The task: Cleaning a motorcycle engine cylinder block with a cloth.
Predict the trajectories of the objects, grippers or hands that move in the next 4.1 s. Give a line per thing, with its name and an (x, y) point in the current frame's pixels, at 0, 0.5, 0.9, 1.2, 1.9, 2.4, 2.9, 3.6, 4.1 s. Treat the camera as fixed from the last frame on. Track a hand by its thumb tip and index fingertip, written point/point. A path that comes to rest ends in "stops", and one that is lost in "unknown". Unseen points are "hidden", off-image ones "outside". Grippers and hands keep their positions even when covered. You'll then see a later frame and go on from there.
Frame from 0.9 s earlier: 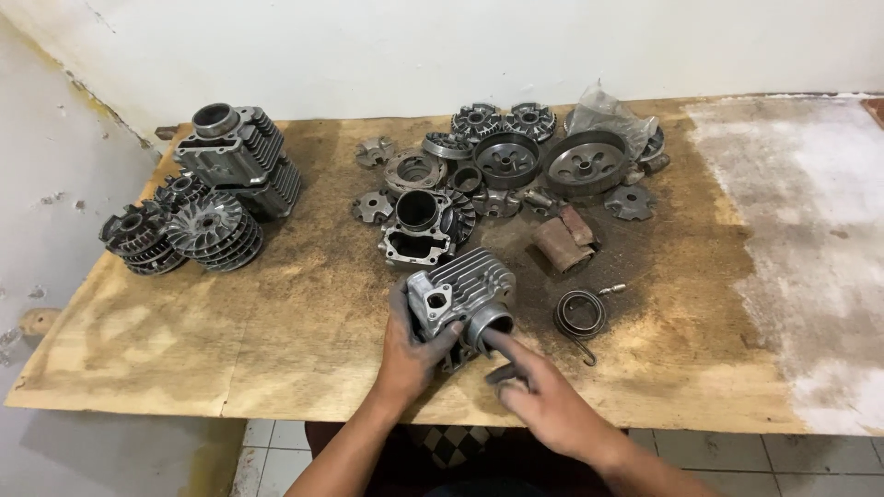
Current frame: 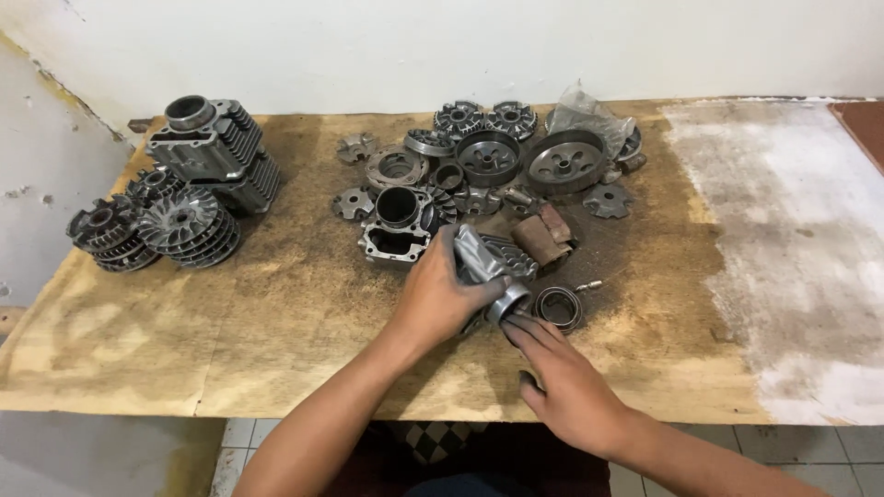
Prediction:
silver finned engine cylinder block: (490, 276) (497, 270) (496, 266) (490, 269) (439, 293) (415, 296) (378, 332) (269, 267) (254, 216)
small dark gray abrasive cloth: hidden hidden hidden (517, 315) (525, 315) (500, 301) stops
left hand: (503, 287)/(473, 237) (513, 282)/(478, 224) (513, 271)/(473, 224) (504, 273)/(473, 234) (432, 308)/(387, 262) (402, 312)/(371, 272) (348, 363)/(336, 321) (269, 325)/(229, 276) (254, 247)/(224, 216)
right hand: (528, 386)/(504, 325) (551, 369)/(517, 318) (518, 354)/(511, 311) (522, 336)/(515, 316) (532, 341)/(537, 297) (475, 367)/(509, 308) (384, 411)/(433, 309) (280, 332)/(315, 246) (281, 256)/(299, 194)

